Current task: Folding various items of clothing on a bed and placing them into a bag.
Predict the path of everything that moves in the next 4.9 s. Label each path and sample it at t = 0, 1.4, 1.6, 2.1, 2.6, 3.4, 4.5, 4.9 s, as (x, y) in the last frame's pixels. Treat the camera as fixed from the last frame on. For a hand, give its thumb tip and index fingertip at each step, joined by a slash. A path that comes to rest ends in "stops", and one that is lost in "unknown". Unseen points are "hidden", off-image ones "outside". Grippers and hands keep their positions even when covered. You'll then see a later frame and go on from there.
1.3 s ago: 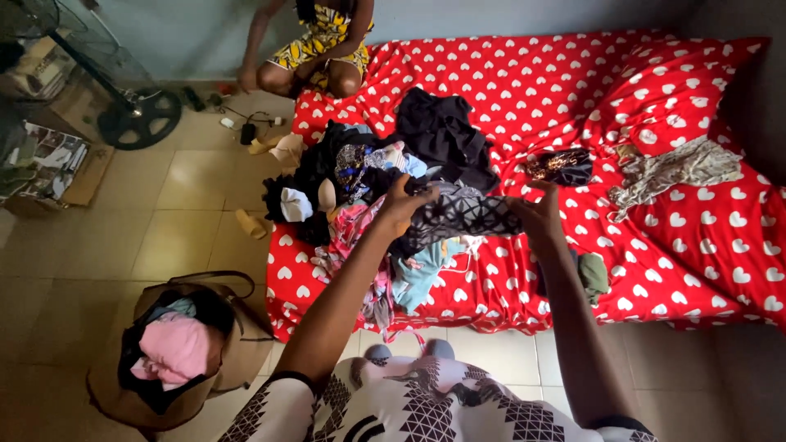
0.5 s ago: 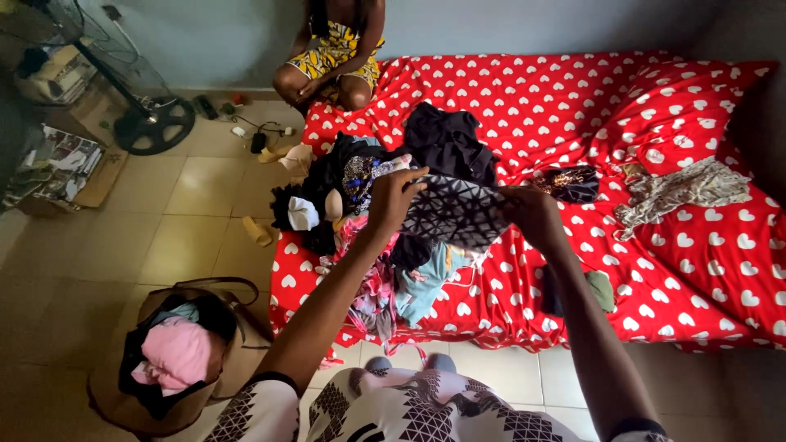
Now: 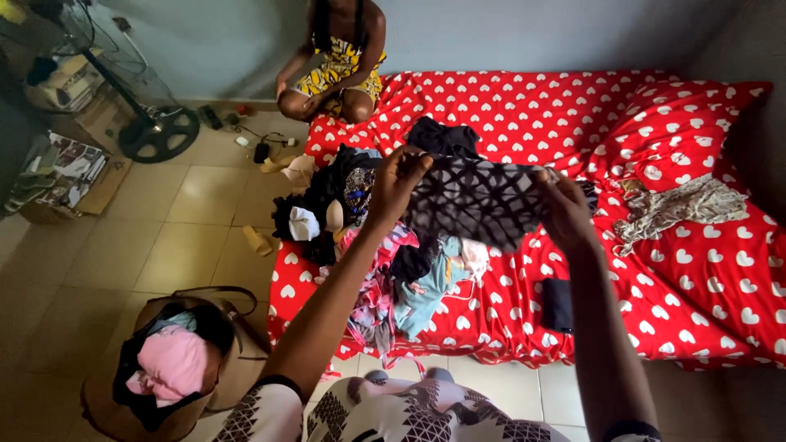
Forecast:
black and grey geometric-patterned garment: (474, 203) (465, 267) (450, 251) (439, 238) (447, 237) (455, 259) (509, 331) (554, 339)
left hand: (429, 162)/(425, 163) (449, 228)/(454, 221) (438, 229)/(444, 220) (425, 223)/(428, 213) (424, 214)/(422, 192) (429, 237)/(431, 234) (502, 314)/(503, 303) (551, 302)/(551, 290)
right hand: (533, 180)/(521, 173) (507, 219)/(467, 229) (513, 230)/(459, 239) (475, 223)/(477, 208) (473, 236)/(473, 204) (494, 235)/(472, 238) (542, 341)/(540, 333) (596, 338)/(592, 334)

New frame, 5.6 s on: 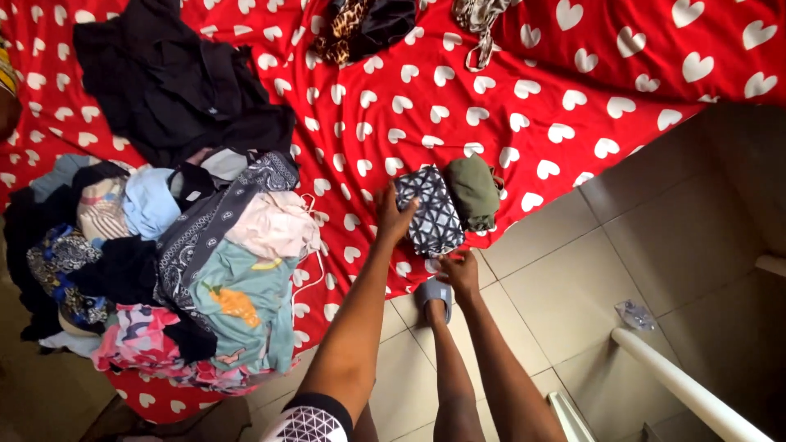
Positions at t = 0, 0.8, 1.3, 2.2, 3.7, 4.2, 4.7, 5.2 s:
black and grey geometric-patterned garment: (430, 211) (410, 254) stops
grey paisley bandana: (215, 221) (215, 221) (215, 221) (80, 430) outside (106, 372) (115, 436) (115, 436)
small black top: (192, 338) (192, 338) (192, 338) (192, 338) (192, 338) (192, 338) (129, 389) (122, 361)
left hand: (417, 200)/(392, 180) (185, 402)/(133, 396) outside outside outside (110, 404)/(91, 387) (43, 401)/(87, 365) outside/(23, 396)
right hand: (437, 254)/(448, 250) (193, 373)/(193, 358) (163, 363)/(181, 353) outside (162, 336)/(165, 319) (89, 369)/(93, 355) outside outside

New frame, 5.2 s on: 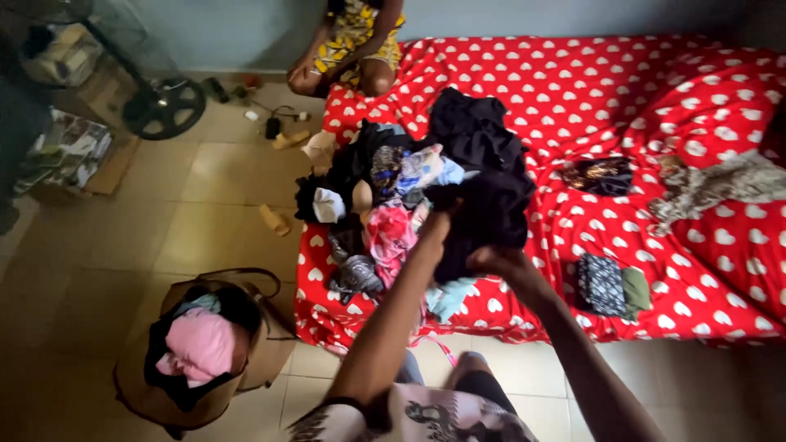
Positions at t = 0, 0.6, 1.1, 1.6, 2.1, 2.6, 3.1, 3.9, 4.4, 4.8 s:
small black top: (481, 221) (441, 202) (483, 239) (462, 220) (467, 231) (483, 221) (488, 208) (476, 215) (474, 233) (476, 234)
left hand: (461, 198)/(466, 199) (367, 199)/(387, 187) (464, 220)/(461, 207) (433, 211)/(427, 201) (457, 233)/(449, 215) (459, 230)/(458, 212) (431, 205)/(428, 191) (433, 225)/(441, 201) (420, 213)/(428, 204) (455, 232)/(446, 228)
right hand: (490, 258)/(481, 249) (548, 183)/(540, 181) (532, 217)/(521, 196) (560, 205)/(552, 192) (575, 205)/(561, 188) (600, 191)/(601, 178) (624, 182)/(605, 172) (612, 183)/(604, 173) (571, 204)/(571, 192) (575, 206)/(569, 205)

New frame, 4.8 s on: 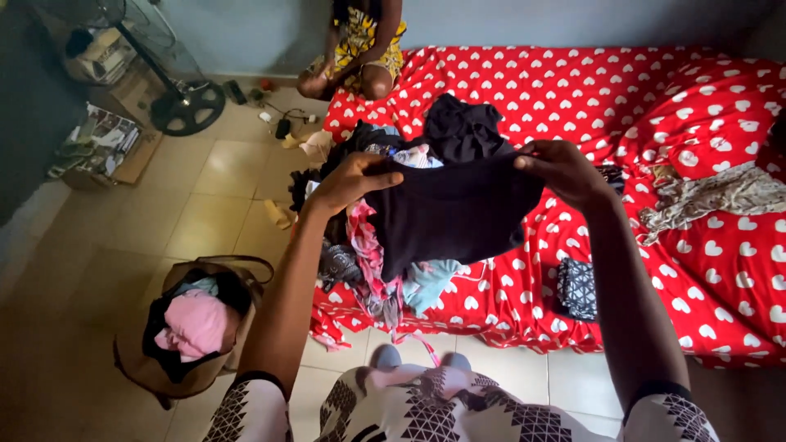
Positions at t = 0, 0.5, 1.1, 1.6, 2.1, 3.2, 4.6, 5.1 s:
small black top: (452, 211) (456, 211) (472, 194) (439, 236) (457, 212) (449, 240) (454, 234) (450, 219)
left hand: (402, 176)/(399, 177) (459, 156)/(449, 141) (457, 196)/(453, 183) (425, 178)/(437, 183) (429, 195)/(425, 168) (429, 207)/(436, 205) (426, 207)/(420, 208) (431, 214)/(422, 178)
right hand: (515, 160)/(514, 163) (474, 157)/(474, 168) (508, 167)/(500, 129) (469, 214)/(462, 213) (482, 196)/(501, 164) (494, 223)/(499, 190) (492, 212)/(493, 208) (478, 221)/(478, 203)

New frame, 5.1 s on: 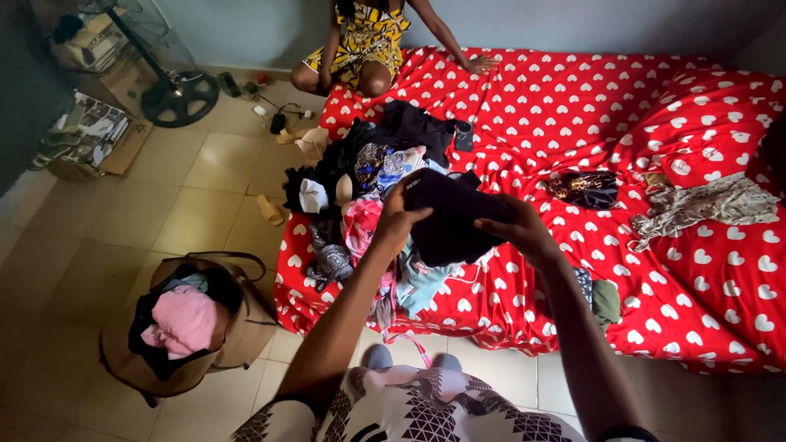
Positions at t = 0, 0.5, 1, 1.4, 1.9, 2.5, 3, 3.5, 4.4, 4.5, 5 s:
small black top: (452, 219) (413, 226) (429, 205) (433, 241) (415, 231) (435, 248) (450, 231) (416, 268) (436, 243) (426, 227) (416, 188)
left hand: (432, 213)/(424, 178) (394, 198)/(400, 191) (432, 215)/(425, 189) (417, 200)/(424, 195) (387, 182)/(408, 179) (407, 226)/(423, 224) (410, 206)/(434, 203) (417, 206)/(430, 200) (423, 168)/(442, 170) (412, 157)/(434, 146) (385, 153)/(407, 140)
right hand: (481, 220)/(480, 202) (438, 223)/(433, 213) (444, 184)/(447, 178) (443, 213)/(442, 191) (446, 226)/(442, 220) (458, 220)/(449, 221) (456, 238)/(440, 234) (475, 232)/(462, 229) (460, 210)/(454, 199) (453, 242)/(444, 225) (436, 230)/(432, 232)

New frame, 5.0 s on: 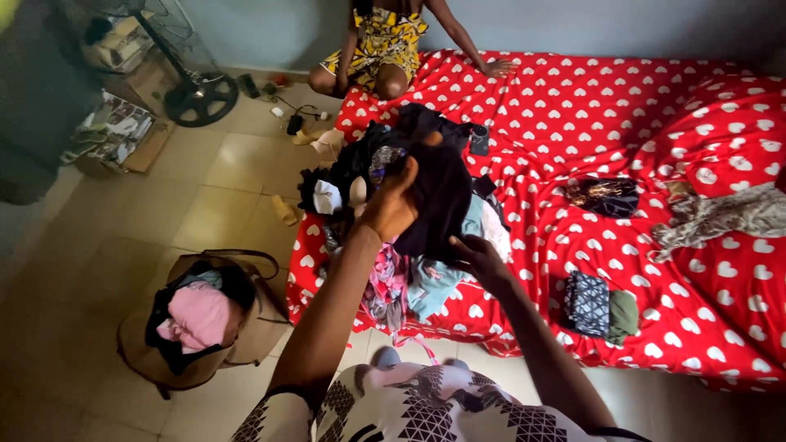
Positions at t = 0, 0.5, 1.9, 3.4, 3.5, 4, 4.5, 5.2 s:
small black top: (435, 200) (451, 239) (459, 200) (461, 251) (449, 242) (454, 220) (478, 202) (475, 246)
left hand: (407, 166)/(429, 153) (434, 185)/(461, 172) (361, 128)/(362, 130) (441, 177)/(444, 158) (445, 168)/(452, 151) (446, 154)/(466, 141) (459, 167)/(452, 153) (444, 251)/(462, 242)
right hand: (453, 242)/(448, 244) (494, 211)/(473, 203) (570, 143)/(580, 114) (491, 201)/(481, 194) (480, 193)/(470, 181) (477, 164)/(481, 146) (521, 156)/(514, 130) (506, 138)/(503, 126)

